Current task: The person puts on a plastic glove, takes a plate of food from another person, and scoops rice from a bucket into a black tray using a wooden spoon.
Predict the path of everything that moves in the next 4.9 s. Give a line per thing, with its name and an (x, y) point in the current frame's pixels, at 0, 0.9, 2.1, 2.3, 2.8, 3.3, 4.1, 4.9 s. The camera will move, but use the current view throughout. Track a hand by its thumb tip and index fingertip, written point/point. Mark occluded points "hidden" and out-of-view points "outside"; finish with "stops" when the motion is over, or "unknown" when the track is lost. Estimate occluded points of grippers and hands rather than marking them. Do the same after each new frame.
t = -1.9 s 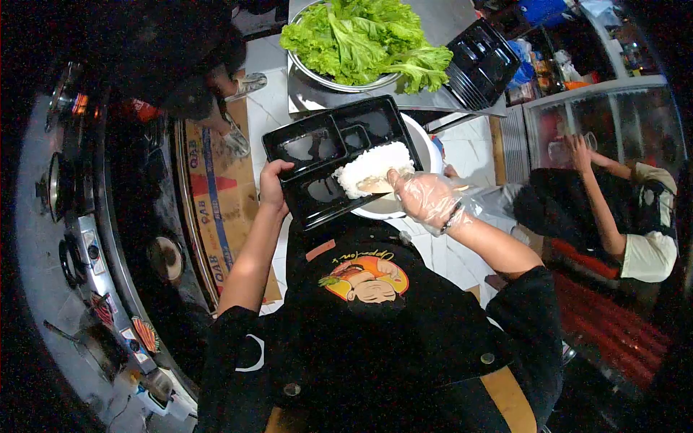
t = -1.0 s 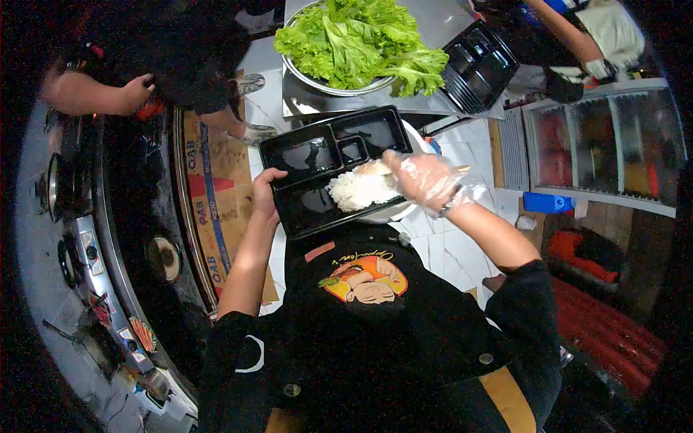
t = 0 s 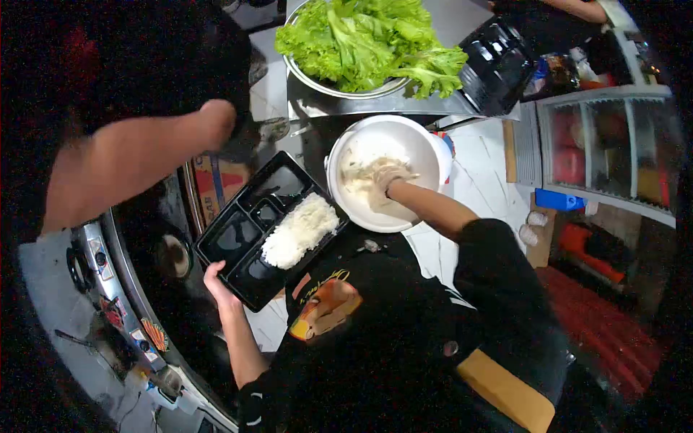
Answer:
black compartment tray: (272, 229) (270, 234) (327, 193) (327, 194) (301, 202) (307, 215) (321, 215) (320, 204)
wooden rice spoon: hidden hidden (381, 200) (397, 199) (390, 183) hidden hidden hidden
left hand: (222, 254)/(224, 250) (223, 267)/(226, 257) (270, 196)/(279, 193) (272, 199)/(282, 193) (250, 219)/(259, 210) (254, 231)/(264, 218) (270, 229)/(272, 222) (263, 227)/(272, 214)
right hand: (384, 174)/(390, 169) (385, 204)/(386, 203) (406, 208)/(401, 188) (417, 207)/(414, 189) (402, 198)/(403, 181) (356, 229)/(328, 223) (374, 184)/(376, 179) (414, 219)/(405, 219)

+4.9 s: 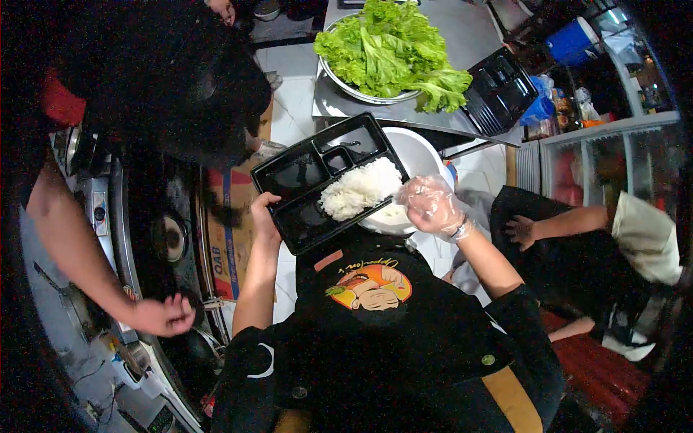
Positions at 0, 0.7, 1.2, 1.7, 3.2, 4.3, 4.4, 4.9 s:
black compartment tray: (331, 182) (334, 176) (347, 168) (323, 143) outside outside stops
black compartment tray: (499, 89) (499, 89) (499, 89) (499, 89) (499, 89) (501, 86) (500, 85) (518, 71)
wooden rice spoon: hidden hidden hidden hidden (408, 155) (394, 193) (398, 195) hidden
left hand: (275, 193)/(286, 185) (278, 188)/(280, 186) (289, 180)/(297, 173) (258, 116)/(266, 113) outside (492, 104)/(489, 113) (493, 101)/(491, 110) (513, 76)/(509, 76)
right hand: (416, 202)/(408, 199) (401, 197)/(385, 194) (369, 205)/(352, 197) (411, 133)/(405, 120) (412, 164)/(407, 179) (395, 201)/(389, 185) (400, 204)/(394, 186) (372, 204)/(367, 194)

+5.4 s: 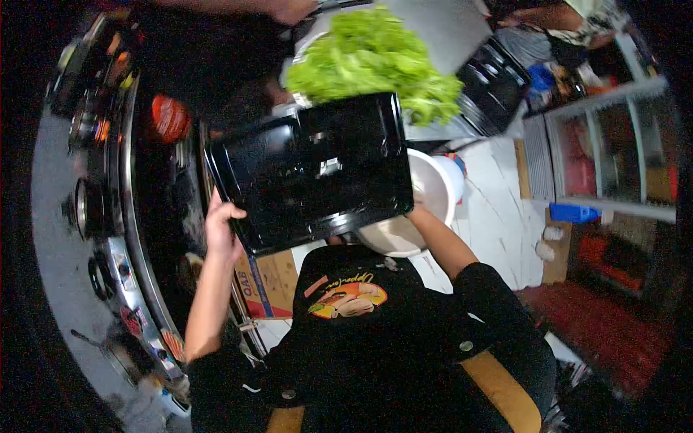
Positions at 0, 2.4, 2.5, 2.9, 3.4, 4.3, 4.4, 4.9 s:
black compartment tray: (311, 171) hidden hidden (193, 282) (257, 247) (275, 245) (276, 247) (287, 241)

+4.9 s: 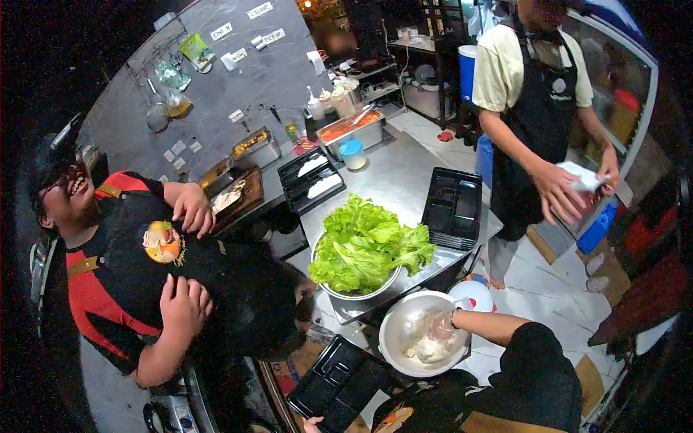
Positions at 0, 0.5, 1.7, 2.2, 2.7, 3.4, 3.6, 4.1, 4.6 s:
black compartment tray: (339, 385) (349, 374) (355, 376) (351, 371) (352, 369) (365, 354) (358, 354) (364, 359) (378, 360)
wooden rice spoon: (427, 329) (433, 329) (440, 334) (443, 335) stops
left hand: (310, 408)/(311, 402) (327, 404)/(329, 399) (334, 411)/(331, 401) (329, 402)/(328, 402) (331, 401)/(331, 400) (338, 384)/(338, 383) (335, 385)/(334, 384) (333, 382)/(337, 377) (231, 305)/(239, 302)
right hand: (432, 335)/(434, 334) (452, 335)/(444, 333) (454, 335)/(448, 329) (455, 332)/(451, 328) (457, 328)/(451, 327) (464, 319)/(457, 321) (463, 325)/(457, 323) stops

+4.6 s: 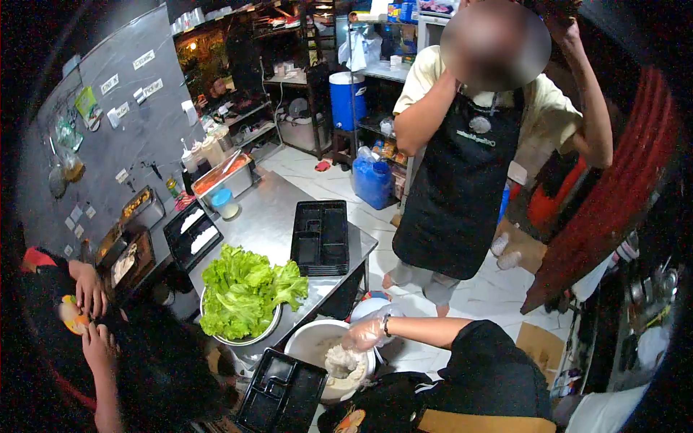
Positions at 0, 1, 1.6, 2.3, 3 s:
black compartment tray: (281, 395) (271, 418) (293, 403) (280, 397) (281, 396)
wooden rice spoon: (342, 357) hidden (319, 376) (307, 369) (316, 377)
left hand: (138, 366)/(143, 363) outside (279, 432)/(280, 429) (265, 423)/(266, 425) (264, 425)/(263, 423)
right hand: (353, 348)/(351, 347) (357, 360)/(347, 356) (332, 364)/(317, 363) (319, 362)/(306, 355) (331, 367)/(323, 362)

